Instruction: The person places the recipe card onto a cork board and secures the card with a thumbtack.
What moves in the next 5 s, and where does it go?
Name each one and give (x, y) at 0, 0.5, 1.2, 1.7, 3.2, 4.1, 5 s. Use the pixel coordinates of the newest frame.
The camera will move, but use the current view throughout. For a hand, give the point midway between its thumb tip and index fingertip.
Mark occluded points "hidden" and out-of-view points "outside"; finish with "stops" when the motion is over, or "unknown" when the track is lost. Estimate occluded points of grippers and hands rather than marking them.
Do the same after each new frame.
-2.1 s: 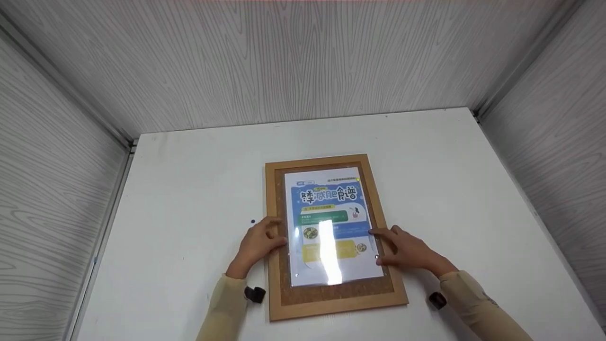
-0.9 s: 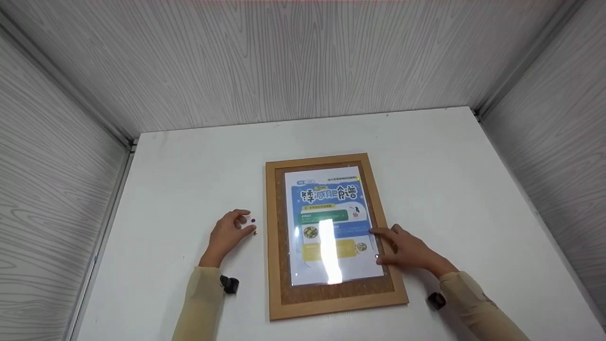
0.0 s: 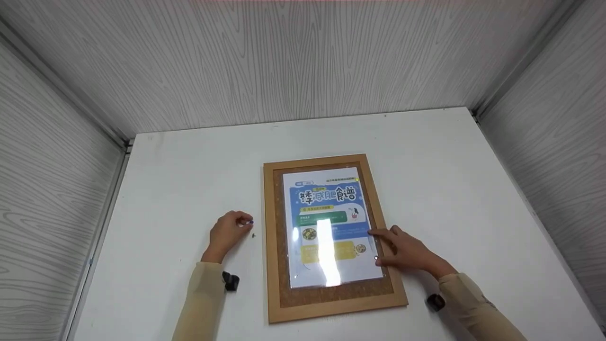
left hand: (248, 218) (247, 219) (264, 229) (279, 242) (295, 272) stops

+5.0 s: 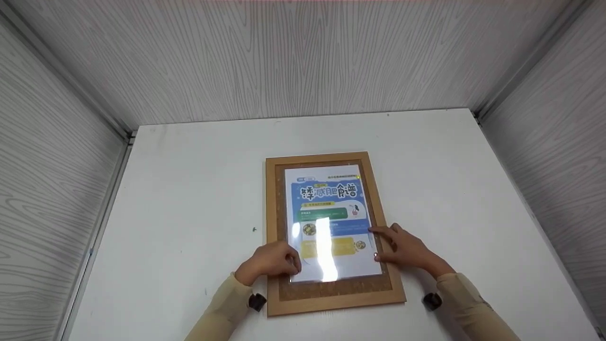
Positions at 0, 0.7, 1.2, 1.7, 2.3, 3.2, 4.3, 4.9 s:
green thumbtack: (254, 229) (254, 229) (254, 229) (254, 229) (254, 229) (254, 230) (261, 211) (282, 191)
left hand: (294, 267) (293, 266) (294, 266) (293, 265) (266, 234) (251, 225) (259, 208) (279, 187)

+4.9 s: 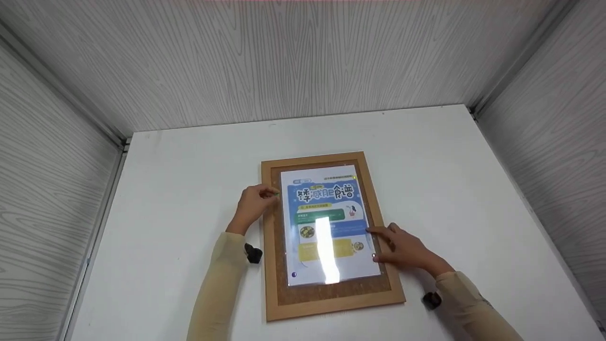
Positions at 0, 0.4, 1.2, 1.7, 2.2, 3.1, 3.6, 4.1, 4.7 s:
green thumbtack: (278, 194) (284, 188) (288, 185) (287, 183) (287, 182) hidden hidden hidden hidden
left hand: (275, 191) (281, 185) (286, 181) stops

